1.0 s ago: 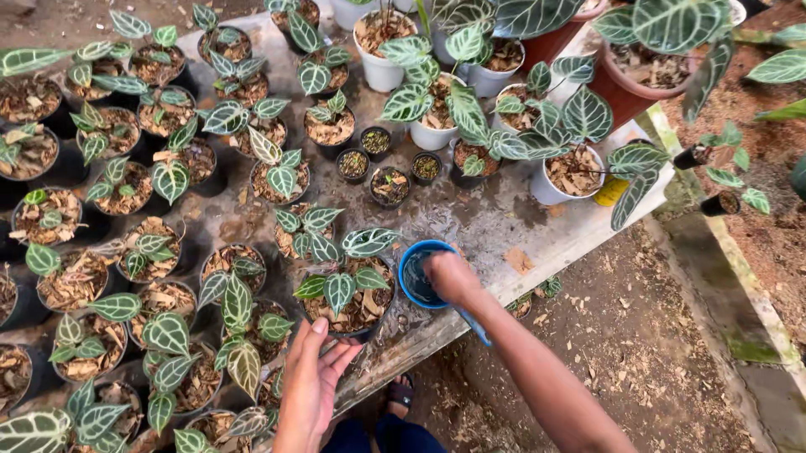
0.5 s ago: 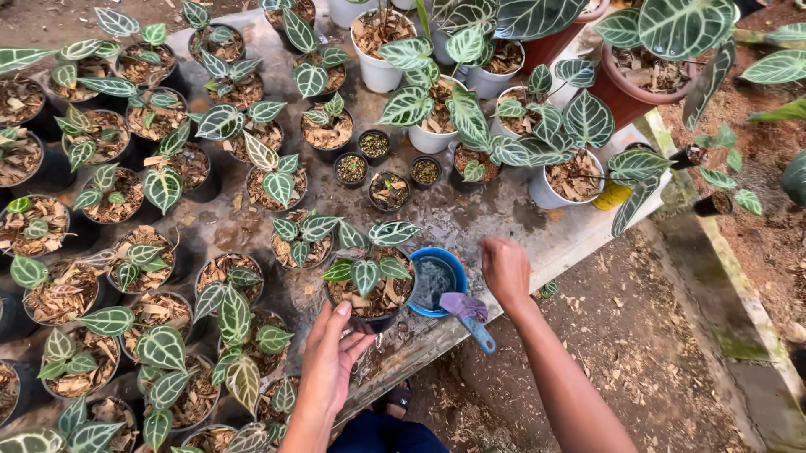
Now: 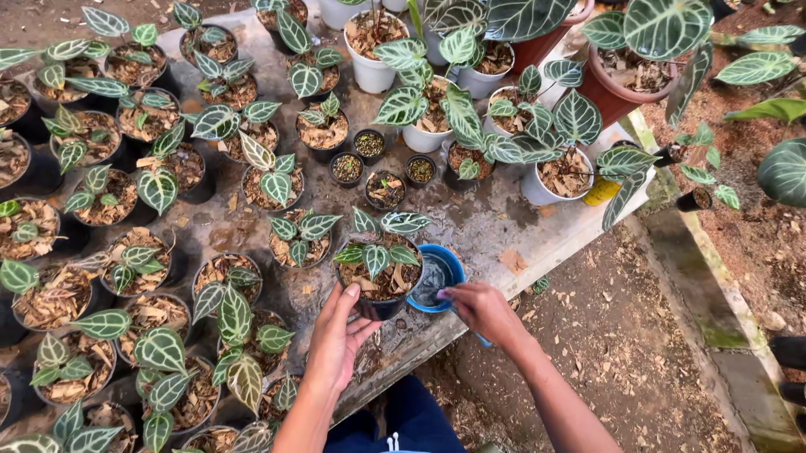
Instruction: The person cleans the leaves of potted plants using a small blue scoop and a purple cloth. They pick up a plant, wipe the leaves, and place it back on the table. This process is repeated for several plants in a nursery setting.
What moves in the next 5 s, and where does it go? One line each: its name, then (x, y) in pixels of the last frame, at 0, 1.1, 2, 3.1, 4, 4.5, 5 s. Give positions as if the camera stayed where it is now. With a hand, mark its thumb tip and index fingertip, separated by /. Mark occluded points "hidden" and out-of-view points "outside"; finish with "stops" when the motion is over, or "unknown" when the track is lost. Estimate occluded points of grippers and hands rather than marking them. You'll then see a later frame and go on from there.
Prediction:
small black pot with veined-leaf plant: (379, 273) (388, 248) (391, 251) (397, 261) (402, 243) (371, 256) (372, 250)
purple cloth: (445, 296) (427, 263) hidden hidden (446, 268) (431, 266) (419, 265)
left hand: (352, 291)/(358, 280) (363, 272)/(370, 266) (358, 273)/(369, 267) (364, 281)/(376, 277) (390, 264)/(363, 256) (355, 270)/(360, 259) (355, 268)/(362, 266)
right hand: (453, 305)/(440, 292) (440, 262)/(438, 228) (438, 243)/(426, 222) (448, 254)/(429, 234) (454, 242)/(443, 240) (422, 288)/(412, 281) (425, 266)/(417, 256)

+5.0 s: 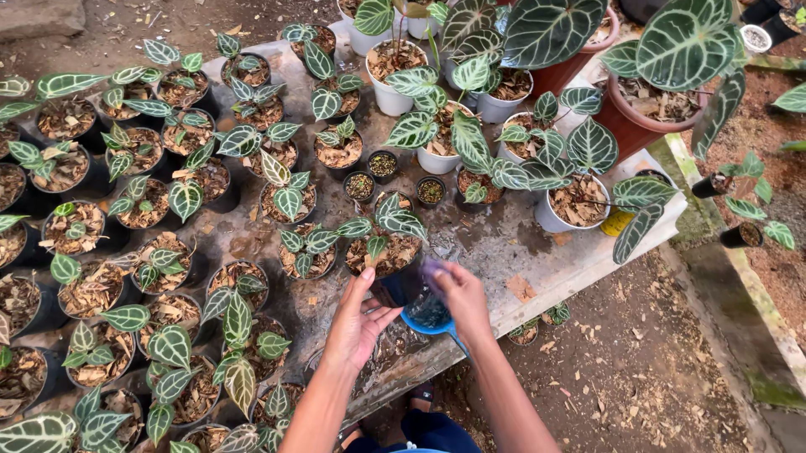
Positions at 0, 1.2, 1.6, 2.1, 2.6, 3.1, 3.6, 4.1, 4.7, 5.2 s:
small black pot with veined-leaf plant: (384, 257) (394, 259) (392, 256) (391, 259) (404, 264) (407, 271) (394, 283) (404, 282) (399, 263) (382, 263)
purple cloth: (432, 273) hidden (425, 275) (427, 287) (437, 287) (447, 288) (450, 293) (453, 303) (446, 281) hidden
left hand: (367, 273)/(375, 272) (385, 280)/(386, 270) (379, 273)/(385, 279) (375, 276)/(385, 277) (383, 280)/(389, 287) (382, 285)/(393, 287) (356, 291)/(373, 284) (357, 271)/(382, 279) (371, 280)/(377, 272) (357, 281)/(370, 281)
right hand: (436, 274)/(429, 264) (435, 247)/(425, 235) (430, 280)/(433, 254) (435, 288)/(439, 260) (445, 245)/(429, 226) (453, 294)/(451, 265) (458, 267)/(438, 273) (456, 266)/(443, 274) (452, 272)/(441, 271) (427, 300)/(425, 297)

